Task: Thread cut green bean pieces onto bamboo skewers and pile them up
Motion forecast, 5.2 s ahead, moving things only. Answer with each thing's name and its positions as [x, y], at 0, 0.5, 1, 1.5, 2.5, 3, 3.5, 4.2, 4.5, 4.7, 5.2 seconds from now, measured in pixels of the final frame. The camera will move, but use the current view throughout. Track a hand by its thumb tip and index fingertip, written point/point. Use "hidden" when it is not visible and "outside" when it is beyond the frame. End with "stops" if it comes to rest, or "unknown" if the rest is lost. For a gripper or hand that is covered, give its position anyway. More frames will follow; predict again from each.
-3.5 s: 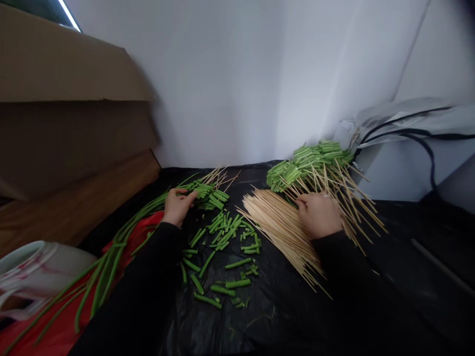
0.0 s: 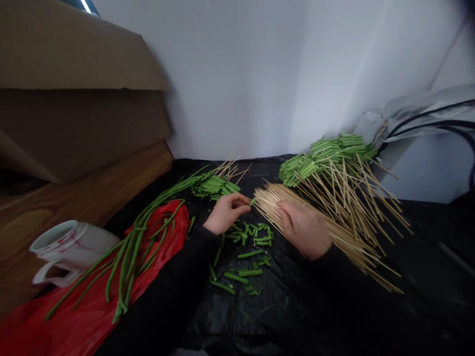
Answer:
bamboo skewer: [272, 205] [256, 217] [255, 219] [255, 222] [256, 226] [255, 223] [256, 223] [252, 220] [253, 222] [249, 220] [255, 209]
cut green bean piece: [252, 203] [240, 210] [242, 212] [242, 213] [245, 216] [244, 213] [247, 213] [255, 216] [246, 213] [258, 220] [264, 215]
left hand: [253, 210]/[252, 207] [241, 213]/[244, 209] [242, 215]/[241, 212] [243, 217]/[241, 214] [245, 220]/[243, 218] [245, 217]/[245, 218] [247, 218]/[247, 219] [253, 219]/[252, 222] [245, 217]/[246, 220] [255, 224]/[255, 226] [229, 210]/[228, 209]
right hand: [281, 210]/[277, 209] [271, 226]/[261, 216] [268, 227]/[260, 218] [268, 230]/[260, 221] [269, 233]/[261, 231] [270, 232]/[260, 227] [270, 232]/[260, 230] [265, 228]/[258, 228] [269, 230]/[262, 234] [264, 230]/[258, 234] [275, 221]/[268, 221]

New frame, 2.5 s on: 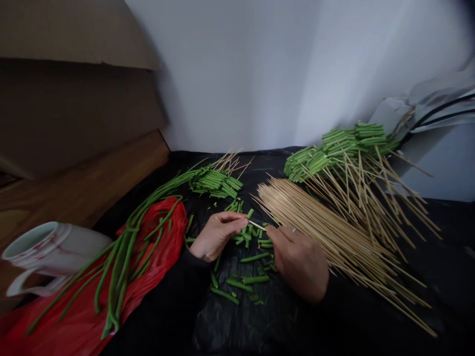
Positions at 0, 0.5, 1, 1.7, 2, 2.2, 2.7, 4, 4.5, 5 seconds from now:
bamboo skewer: [261, 227] [261, 224] [262, 225] [257, 221] [259, 224] [253, 221] [261, 208] [256, 218] [258, 215] [259, 216]
cut green bean piece: [249, 217] [249, 213] [252, 214] [261, 217] [250, 213] [264, 222] [271, 215] [264, 223] stops
left hand: [250, 221]/[247, 218] [250, 218]/[249, 219] [252, 219]/[252, 220] [259, 221]/[258, 224] [250, 218]/[251, 221] [262, 227]/[260, 228] [231, 208]/[229, 206] [226, 202]/[227, 197] [230, 207]/[228, 204] [232, 208]/[230, 206]
right hand: [277, 237]/[267, 233] [278, 235]/[266, 229] [278, 236]/[266, 232] [272, 231]/[263, 230] [277, 233]/[269, 237] [271, 234]/[264, 237] [284, 223]/[276, 222] [279, 231]/[268, 226] stops

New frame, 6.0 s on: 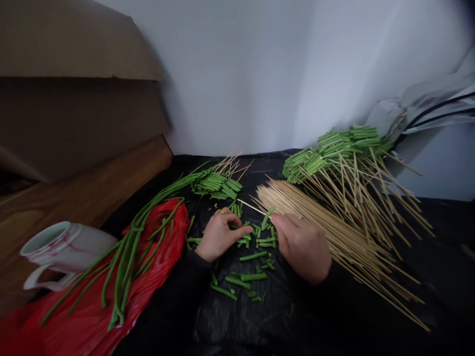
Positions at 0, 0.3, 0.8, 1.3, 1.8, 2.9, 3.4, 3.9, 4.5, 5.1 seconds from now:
bamboo skewer: [258, 211] [258, 212] [258, 210] [254, 219] [254, 219] [256, 222] [256, 223] [255, 224] [258, 211] [256, 210]
cut green bean piece: [266, 217] [265, 217] [267, 216] [262, 222] [261, 222] [263, 224] [263, 225] [260, 227] [268, 217] [267, 217]
cut green bean piece: hidden hidden [237, 208] [229, 210] [230, 209] [234, 207] [236, 208] [249, 217] [264, 215] [263, 215]
cut green bean piece: [253, 256] [253, 256] [253, 256] [253, 256] [253, 256] [253, 256] [253, 256] [253, 256] [253, 256] [241, 212]
left hand: [252, 228]/[241, 230] [251, 236]/[247, 232] [242, 213]/[238, 211] [229, 206]/[233, 201] [232, 208]/[233, 203] [234, 212]/[233, 209] [237, 214]/[236, 212] [249, 221]/[250, 223] [262, 242]/[256, 239] [242, 217]/[240, 217]
right hand: [279, 224]/[270, 221] [278, 225]/[270, 222] [281, 223]/[272, 220] [274, 229]/[267, 228] [276, 230]/[266, 227] [276, 232]/[266, 231] [276, 232]/[267, 235] [272, 233]/[266, 239] [279, 225]/[271, 225] [280, 225]/[270, 221]

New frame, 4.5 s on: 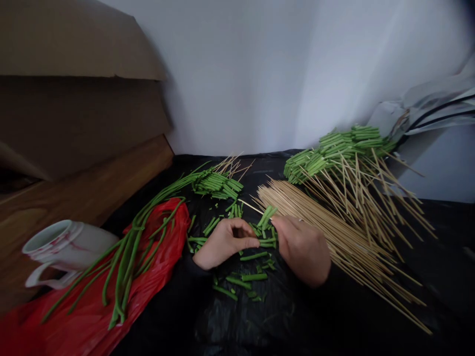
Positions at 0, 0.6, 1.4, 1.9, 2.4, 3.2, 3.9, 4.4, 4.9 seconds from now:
bamboo skewer: [258, 212] [257, 211] [252, 221] [253, 223] [254, 222] [252, 224] [261, 205] [261, 208] [256, 211]
cut green bean piece: [268, 218] [267, 218] [261, 225] [261, 228] [261, 226] [259, 229] [272, 212] [271, 214] [267, 218]
cut green bean piece: [264, 216] [263, 216] [257, 223] [257, 226] [258, 224] [255, 227] [269, 210] [268, 212] [264, 216]
cut green bean piece: [254, 256] [241, 212] [229, 209] [232, 211] [233, 208] [250, 218] [266, 206] [265, 209] [261, 213]
left hand: [262, 243]/[256, 240] [242, 218]/[240, 217] [230, 208]/[230, 209] [234, 212]/[233, 213] [234, 211]/[234, 212] [247, 221]/[247, 225] [243, 218]/[242, 216] [240, 229]/[244, 229] [232, 210]/[232, 205]
right hand: [279, 226]/[271, 225] [280, 226]/[270, 222] [273, 232]/[264, 230] [275, 234]/[266, 235] [276, 233]/[267, 237] [272, 235]/[264, 240] [284, 220]/[275, 218] [282, 221]/[274, 219] [280, 225]/[270, 222]

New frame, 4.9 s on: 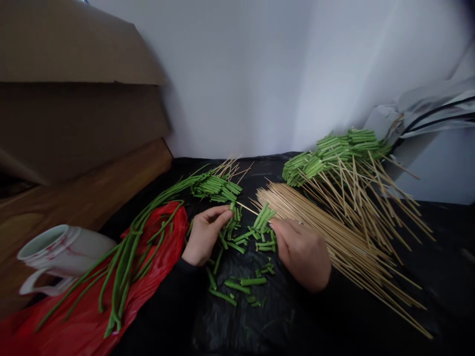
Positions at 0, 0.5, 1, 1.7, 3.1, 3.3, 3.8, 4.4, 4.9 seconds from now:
bamboo skewer: [256, 214] [250, 222] [251, 223] [251, 222] [255, 212] [255, 212] [256, 210] [250, 221] [249, 223]
cut green bean piece: [266, 221] [261, 228] [262, 229] [262, 228] [267, 220] [267, 220] [268, 218] [262, 229] [261, 229]
cut green bean piece: [263, 219] [258, 226] [258, 227] [258, 226] [263, 217] [264, 217] [265, 216] [258, 227] [257, 227]
cut green bean piece: [260, 216] [254, 223] [255, 224] [255, 223] [260, 215] [261, 215] [261, 213] [254, 224] [253, 224]
cut green bean piece: [232, 209] [229, 212] [232, 212] [234, 210] [256, 213] [257, 213] [258, 211] [250, 221] [249, 223]
cut green bean piece: hidden hidden hidden hidden hidden hidden [246, 222] [229, 212] [227, 213]
left hand: [232, 213]/[231, 208] [229, 211]/[231, 206] [231, 214]/[231, 210] [232, 213]/[232, 213] [242, 229]/[242, 228] [246, 236]/[245, 235] [243, 225]/[244, 226] [229, 212]/[229, 208] [227, 211]/[227, 208]
right hand: [280, 228]/[270, 225] [274, 234]/[264, 230] [275, 236]/[265, 235] [274, 235]/[265, 234] [279, 227]/[272, 226] [279, 228]/[271, 226] [280, 226]/[272, 225] [275, 235]/[264, 231] [275, 237]/[264, 235]

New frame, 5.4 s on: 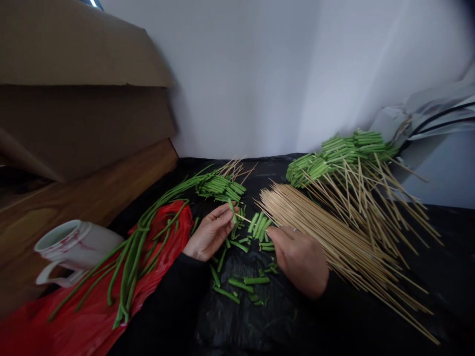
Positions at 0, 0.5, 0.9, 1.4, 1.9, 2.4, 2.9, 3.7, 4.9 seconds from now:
cut green bean piece: [232, 211] [236, 212] [235, 208] [236, 207] [239, 210] [247, 214] [257, 211] [255, 212] [250, 216]
left hand: [235, 214]/[234, 205] [238, 215]/[238, 216] [236, 215]/[235, 211] [237, 216]/[237, 212] [239, 218]/[239, 215] [246, 224]/[245, 224] [242, 227]/[241, 225] [231, 246]/[237, 241] [232, 215]/[235, 212]

